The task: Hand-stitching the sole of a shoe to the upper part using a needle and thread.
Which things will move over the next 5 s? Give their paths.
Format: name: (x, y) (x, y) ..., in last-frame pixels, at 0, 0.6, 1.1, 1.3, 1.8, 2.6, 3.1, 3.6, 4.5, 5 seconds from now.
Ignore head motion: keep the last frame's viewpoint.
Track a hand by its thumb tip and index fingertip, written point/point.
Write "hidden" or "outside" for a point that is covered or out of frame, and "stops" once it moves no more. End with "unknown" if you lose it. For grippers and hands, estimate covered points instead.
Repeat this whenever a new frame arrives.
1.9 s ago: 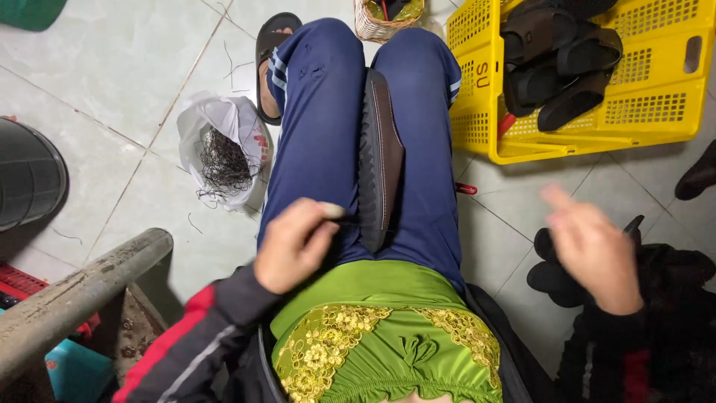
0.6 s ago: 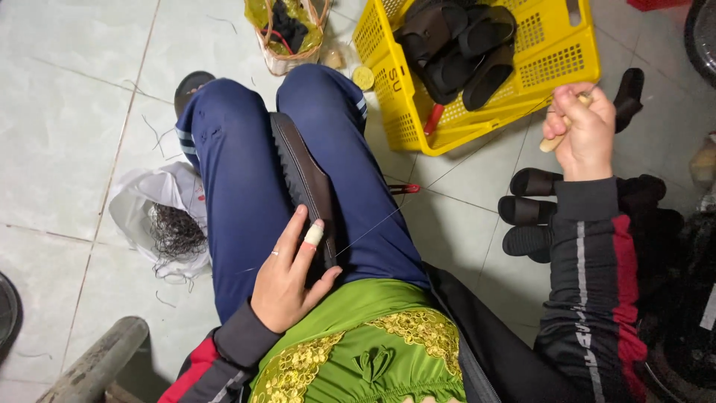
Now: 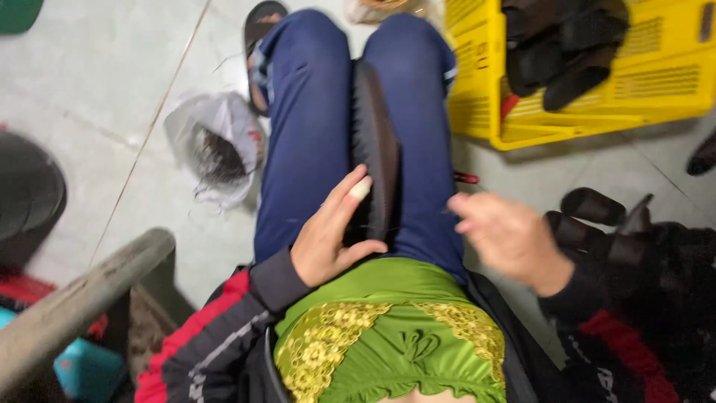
wooden-handled stitching awl: (550, 193) (424, 233) hidden hidden hidden hidden hidden (440, 253) (425, 234) (428, 237)
thin stitching thread: hidden hidden hidden hidden hidden hidden (398, 244) (391, 245) (355, 222) hidden
left hand: (388, 247)/(367, 179) (383, 250)/(368, 183) (390, 247)/(372, 180) (382, 237)/(363, 215) (377, 240)/(370, 210) (393, 265)/(383, 261) (392, 269)/(374, 212) (353, 244)/(363, 254) (338, 208)/(335, 152) (383, 251)/(371, 186)
right hand: (473, 219)/(458, 200) (416, 235)/(386, 222) (402, 231)/(385, 216) (400, 235)/(403, 222) (397, 237)/(397, 222) (409, 256)/(402, 245) (530, 284)/(527, 243) (441, 262)/(435, 224) (416, 243)/(392, 222) (427, 240)/(393, 223)

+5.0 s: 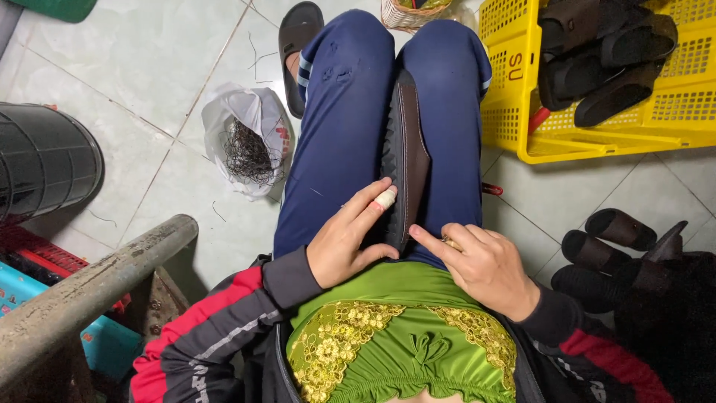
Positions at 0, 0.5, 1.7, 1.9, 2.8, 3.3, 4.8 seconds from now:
left hand: (402, 254)/(394, 187) (410, 259)/(407, 196) (412, 257)/(392, 222) (405, 246)/(395, 227) (410, 257)/(420, 249) (405, 267)/(399, 234) (414, 259)/(411, 187)
right hand: (448, 245)/(414, 226) (431, 248)/(414, 229) (439, 244)/(417, 229) (423, 247)/(416, 230) (455, 273)/(434, 255) unknown

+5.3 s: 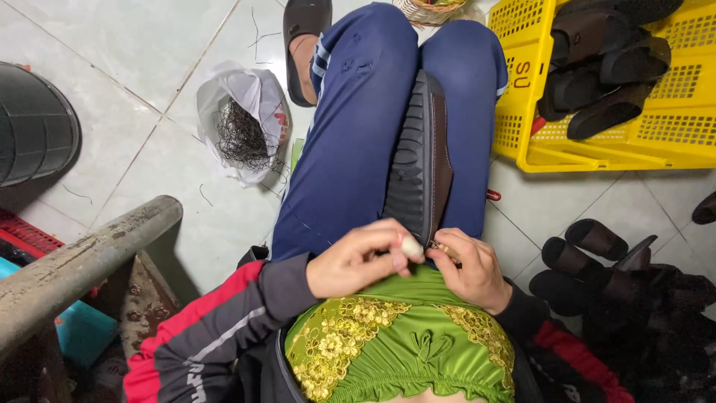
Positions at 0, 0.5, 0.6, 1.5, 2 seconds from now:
brown sandal with black sole: (420, 159) (422, 159) (422, 153) (427, 170) (431, 180)
wooden-handled stitching awl: (444, 249) hidden hidden hidden (456, 263)
thin stitching thread: hidden (331, 223) (335, 221) (445, 253) (429, 219)
left hand: (405, 258)/(409, 260) (427, 252)/(427, 223) (421, 255)/(441, 223) (407, 255)/(384, 256) (424, 136)/(441, 161)
right hand: (429, 252)/(436, 233) (484, 261)/(454, 238) (498, 268)/(468, 244) (462, 267)/(455, 228) (437, 264)/(430, 254)

